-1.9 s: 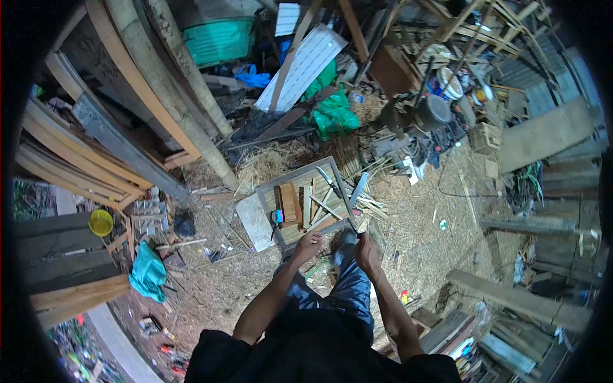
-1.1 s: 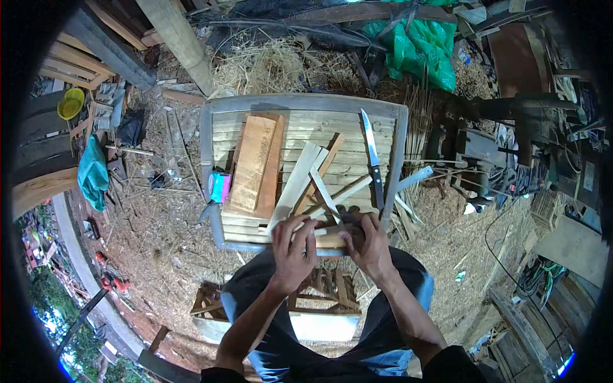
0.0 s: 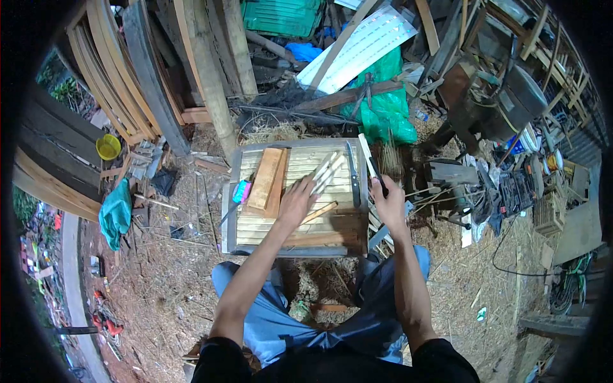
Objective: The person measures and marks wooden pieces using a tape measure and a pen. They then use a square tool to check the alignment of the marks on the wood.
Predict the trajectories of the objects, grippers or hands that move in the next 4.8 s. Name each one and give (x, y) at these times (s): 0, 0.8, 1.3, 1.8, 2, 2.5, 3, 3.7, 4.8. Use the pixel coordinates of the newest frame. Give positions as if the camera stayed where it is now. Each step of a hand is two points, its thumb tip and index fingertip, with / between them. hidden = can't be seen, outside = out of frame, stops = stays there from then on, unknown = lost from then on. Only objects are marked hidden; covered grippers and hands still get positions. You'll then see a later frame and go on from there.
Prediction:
pink and blue tape measure: (241, 192) (241, 192) (241, 192) (243, 190) (243, 190) (306, 212) (325, 210) (318, 218) (292, 226)
black pen: (380, 183) (391, 200) (362, 191) (352, 212) (328, 223) (327, 194) (351, 193) (337, 194) (370, 209)
thin pale wooden strip: (367, 155) (373, 174) (339, 180) (340, 201) (315, 226) (326, 222) hidden hidden hidden
wide pale wooden slat: (323, 168) (326, 188) (315, 162) stops
short white wooden strip: (324, 179) (317, 172) (287, 179) stops
long white wooden strip: (329, 174) (335, 188) (327, 164) (323, 170) stops
thin orange-brown wooden strip: (318, 213) (302, 215) (290, 216) (320, 183) stops
reddish-tan wooden slat: (321, 237) (321, 237) (322, 186) stops
left hand: (317, 195)/(314, 182) (324, 245)/(309, 194) (322, 191)/(310, 168) (257, 186)/(244, 170) (251, 199)/(242, 179) (314, 214)/(308, 198) (336, 217)/(331, 202) (322, 200)/(322, 200) (301, 225)/(300, 220)
right hand: (376, 178)/(375, 180) (382, 198)/(383, 194) (359, 196)/(365, 188) (349, 217)/(354, 208) (336, 231)/(333, 215) (314, 206)/(317, 199) (342, 209)/(342, 207) (330, 208)/(334, 201) (368, 222)/(371, 217)

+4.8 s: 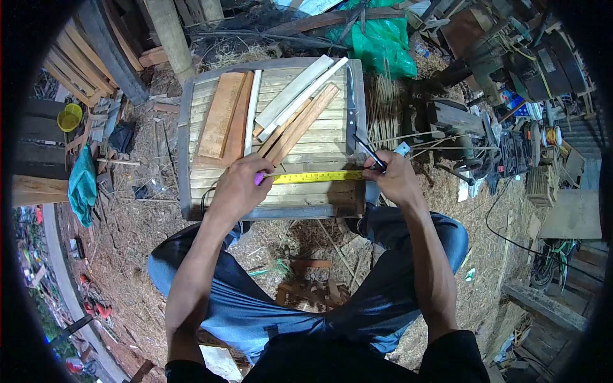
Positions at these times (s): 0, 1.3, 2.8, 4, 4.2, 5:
pink and blue tape measure: (259, 178) (304, 182) (319, 169) (324, 183) (325, 183) (320, 181)
black pen: (369, 152) (301, 159) (303, 158) (320, 152) stops
thin pale wooden strip: hidden (227, 133) (263, 180) (263, 140) stops
left hand: (271, 176)/(269, 169) (286, 153)/(286, 151) (291, 162)/(287, 165) (260, 132)/(268, 127) (258, 132)/(267, 128) (254, 127)/(264, 127)
right hand: (366, 170)/(369, 164) (281, 181)/(302, 157) (311, 180)/(312, 156) (315, 159)/(318, 170) stops

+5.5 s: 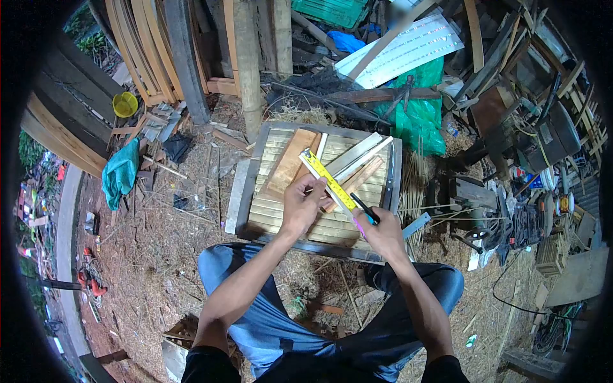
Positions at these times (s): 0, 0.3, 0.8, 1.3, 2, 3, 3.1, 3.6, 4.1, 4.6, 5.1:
pink and blue tape measure: (361, 223) (374, 227) (370, 220) (330, 227) (344, 209) (364, 212) (362, 212) (358, 215) stops
black pen: (365, 208) (377, 209) (364, 209) (364, 205) (354, 213) (373, 217) (371, 217) (367, 219) (364, 215) (368, 213) (369, 206)
thin pale wooden strip: (327, 189) (310, 181) (318, 208) (305, 205) (308, 204) (308, 205) stops
left hand: (325, 178)/(330, 180) (298, 163)/(305, 164) (308, 198)/(305, 195) (308, 202)/(305, 198) (304, 198)/(302, 193) (296, 195)/(295, 192) (296, 196)/(295, 193) (293, 198)/(293, 194) stops
right hand: (358, 209)/(365, 221) (370, 207)/(375, 217) (366, 211)/(377, 215) (341, 207)/(340, 205) (345, 216)/(348, 202) (370, 218)/(367, 203) (368, 218)/(365, 203) (368, 219)/(359, 205) (356, 216)/(354, 202) (354, 210)/(358, 204) (355, 198)/(361, 198)

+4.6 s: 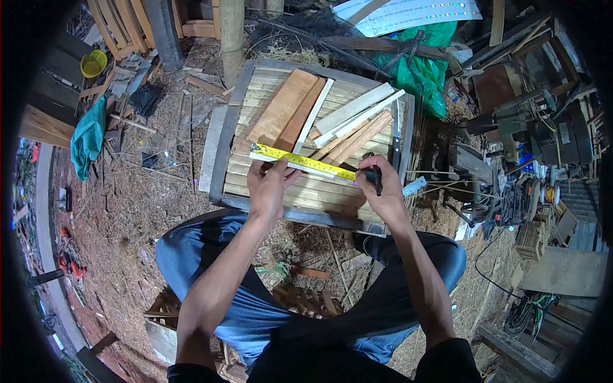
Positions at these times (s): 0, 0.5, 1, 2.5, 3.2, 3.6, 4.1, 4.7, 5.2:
pink and blue tape measure: (367, 177) (366, 182) (308, 189) (355, 194) (366, 197) (361, 202) stops
black pen: (376, 178) (380, 170) (344, 192) (372, 183) (386, 187) (383, 194) (380, 193) (383, 189) (378, 194)
thin pale wooden strip: (297, 168) (300, 169) (293, 165) (306, 140) (304, 136) stops
left hand: (283, 155)/(284, 153) (285, 156)/(280, 151) (285, 159)/(277, 153) (294, 119)/(294, 111) (298, 114)/(295, 107) (306, 119)/(307, 116) (304, 115)/(308, 114) (297, 109)/(306, 112) (298, 109)/(307, 117)
right hand: (360, 173)/(364, 166) (364, 160)/(369, 160) (323, 205)/(335, 174) (350, 180)/(350, 178) (361, 180)/(358, 178) (352, 186)/(352, 186) (353, 187)/(352, 187) (355, 184)/(359, 182) (354, 189)/(353, 184)

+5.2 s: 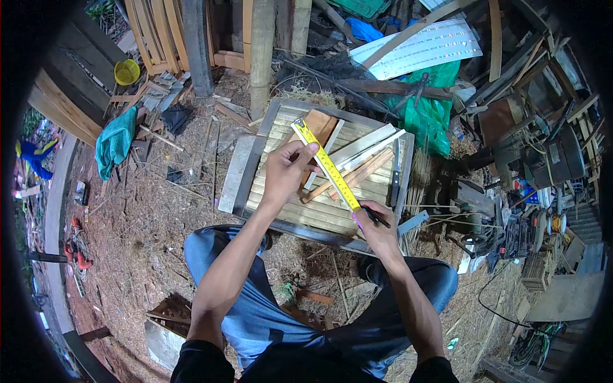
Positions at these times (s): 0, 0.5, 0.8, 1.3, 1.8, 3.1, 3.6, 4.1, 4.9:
pink and blue tape measure: (360, 218) (355, 223) (347, 229) (332, 216) (328, 257) (283, 217) (285, 215) (284, 216) (294, 215)
black pen: (375, 216) (373, 216) (364, 221) (396, 217) (420, 211) (396, 216) (390, 217) (390, 217) (418, 184)
thin pale wooden strip: (320, 164) (337, 153) (345, 152) (345, 134) (394, 192) (342, 210) (342, 210) (341, 208) (358, 188)
left hand: (314, 143)/(320, 149) (353, 199)/(351, 194) (348, 196)/(352, 196) (339, 183)/(343, 188) (356, 231)/(356, 233) (298, 219)/(297, 221) (299, 217)/(296, 220) (297, 214)/(294, 213) (315, 201)/(316, 196)
right hand: (356, 211)/(356, 208) (354, 203)/(354, 204) (351, 204)/(348, 199) (389, 193)/(378, 187) (392, 194)/(389, 188) (383, 218)/(379, 204) (381, 215)/(378, 201) (379, 216)/(377, 204) (402, 181)/(402, 168)

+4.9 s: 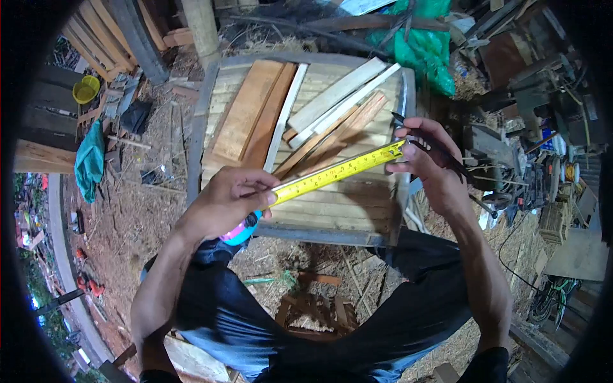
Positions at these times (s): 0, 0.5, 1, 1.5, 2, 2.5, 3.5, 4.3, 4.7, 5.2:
pink and blue tape measure: (239, 230) (251, 234) (259, 232) (263, 236) (261, 232) (255, 239) (280, 226) (333, 206) (359, 208) (456, 186)
black pen: (433, 148) (458, 142) (459, 145) (468, 139) (464, 143) (460, 143) (446, 165) (337, 220) (385, 198) (488, 178)
thin pale wooden strip: (335, 166) (348, 157) (353, 152) (360, 148) (356, 154) (354, 159) (326, 129) (269, 136) (305, 125) (365, 75)
left hand: (273, 196)/(277, 186) (286, 198)/(286, 187) (288, 197)/(291, 183) (290, 196)/(293, 182) (290, 194)/(291, 180) (287, 203)/(289, 189) (292, 187)/(294, 174) (313, 186)/(317, 176) (328, 189)/(328, 183) (348, 92)/(332, 76)
right hand: (406, 146)/(404, 122) (422, 125)/(425, 105) (427, 125)/(429, 108) (441, 123)/(437, 99) (435, 118)/(431, 105) (432, 123)/(426, 103) (430, 134)/(410, 129) (325, 207)/(328, 179) (359, 181)/(357, 181) (471, 148)/(468, 143)

